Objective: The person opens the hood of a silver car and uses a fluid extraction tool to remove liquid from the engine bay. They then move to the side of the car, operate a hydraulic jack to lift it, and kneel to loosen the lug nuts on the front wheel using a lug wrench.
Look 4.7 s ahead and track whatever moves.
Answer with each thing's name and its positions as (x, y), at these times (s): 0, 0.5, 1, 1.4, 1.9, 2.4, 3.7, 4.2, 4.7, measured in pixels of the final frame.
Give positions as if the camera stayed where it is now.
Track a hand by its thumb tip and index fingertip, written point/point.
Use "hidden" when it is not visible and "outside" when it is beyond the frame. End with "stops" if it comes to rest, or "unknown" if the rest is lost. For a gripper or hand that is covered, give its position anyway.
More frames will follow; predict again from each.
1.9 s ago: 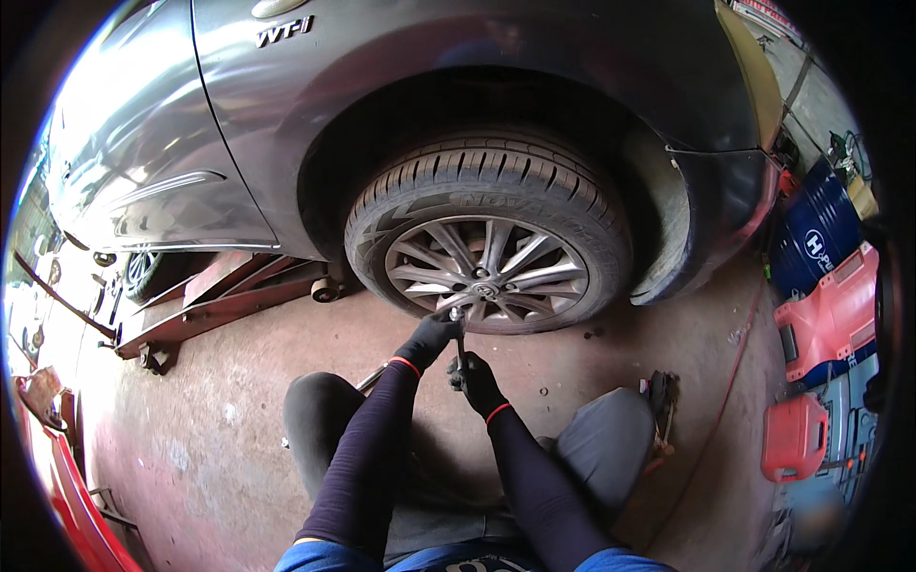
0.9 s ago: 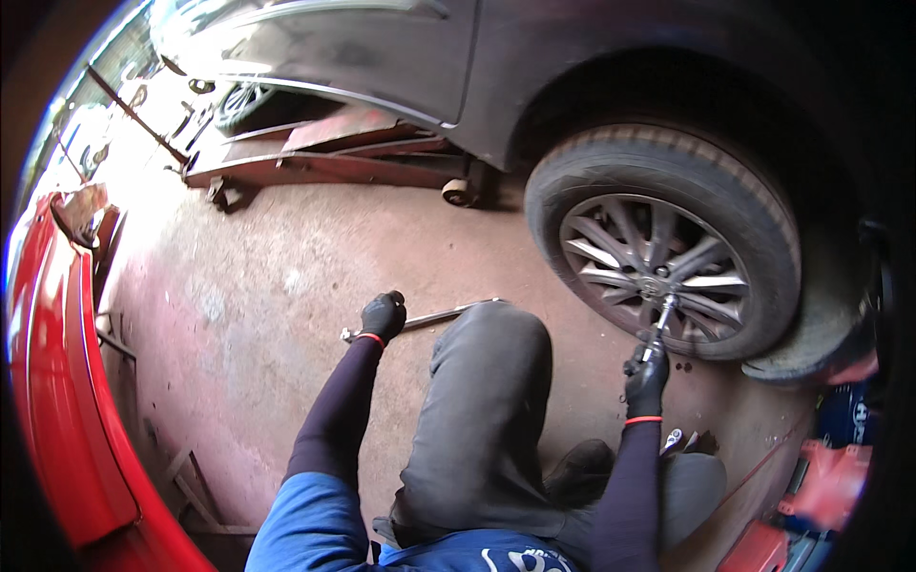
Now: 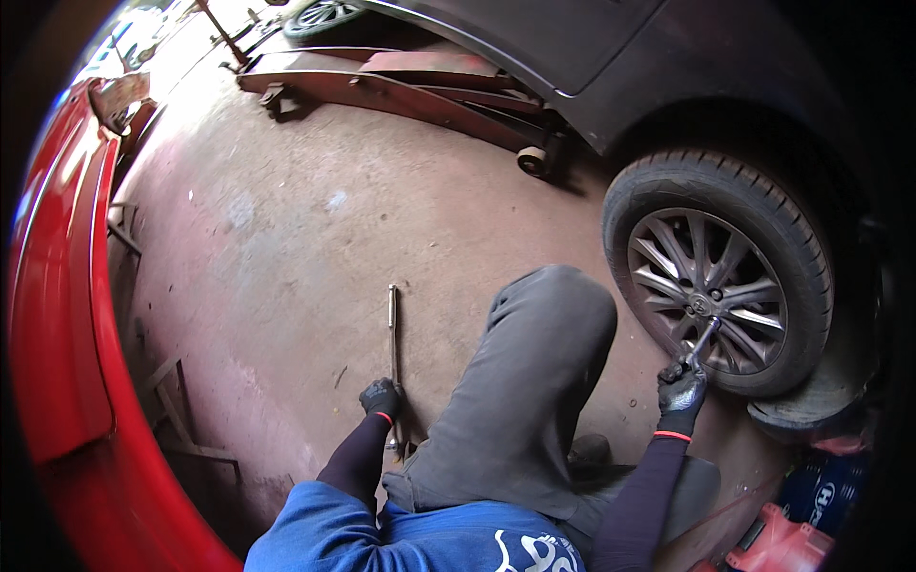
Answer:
chrome socket with extension bar: (698, 347) (696, 342) (685, 339) stops
long steel breaker bar: (394, 368) (394, 346) (405, 345) (417, 344) (440, 343) stops
left hand: (395, 388)/(389, 390) (425, 322)/(410, 316) (700, 336)/(686, 323) (683, 342)/(678, 343) (687, 342)/(680, 345) (681, 345)/(676, 344) (673, 348)/(677, 349) (676, 344)/(674, 345) (682, 336)/(677, 337)
right hand: (692, 354)/(685, 345) (687, 350)/(680, 353) (670, 344)/(676, 349) (675, 356)/(662, 351) (669, 351)/(658, 355) (680, 354)/(664, 354) (675, 356)/(659, 351) (666, 350)/(660, 357) (677, 356)/(667, 352)

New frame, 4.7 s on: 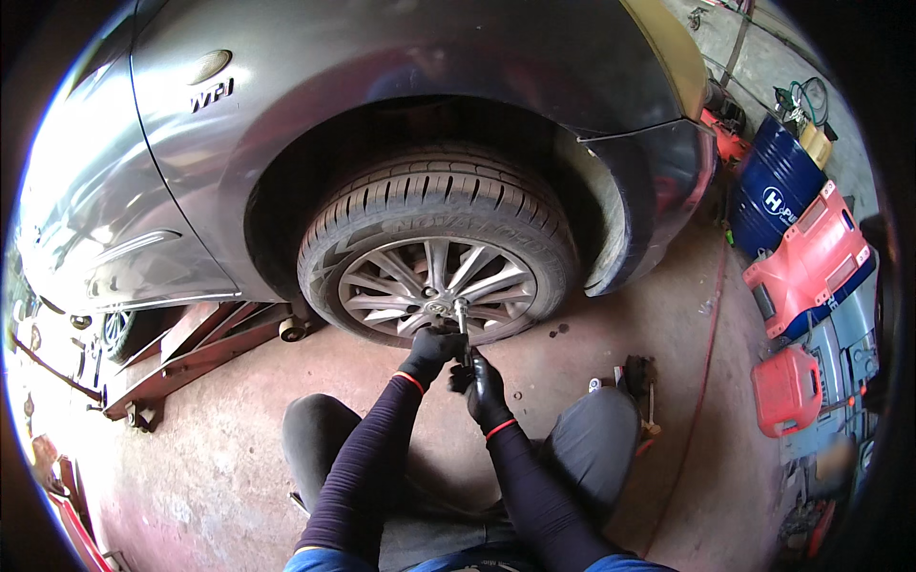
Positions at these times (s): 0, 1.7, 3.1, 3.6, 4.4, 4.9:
chrome socket with extension bar: (464, 333) (462, 334) (462, 335) (455, 339) (443, 341) (442, 342)
left hand: (462, 333)/(464, 337) (468, 342)/(469, 340) (344, 528)/(346, 527) (270, 470)/(272, 468) (453, 347)/(443, 353) (450, 347)/(447, 350)
right hand: (467, 352)/(459, 358) (459, 362)/(468, 363) (463, 339)/(454, 348) (452, 359)/(455, 358) (450, 363)/(447, 365) (446, 363)/(443, 375)

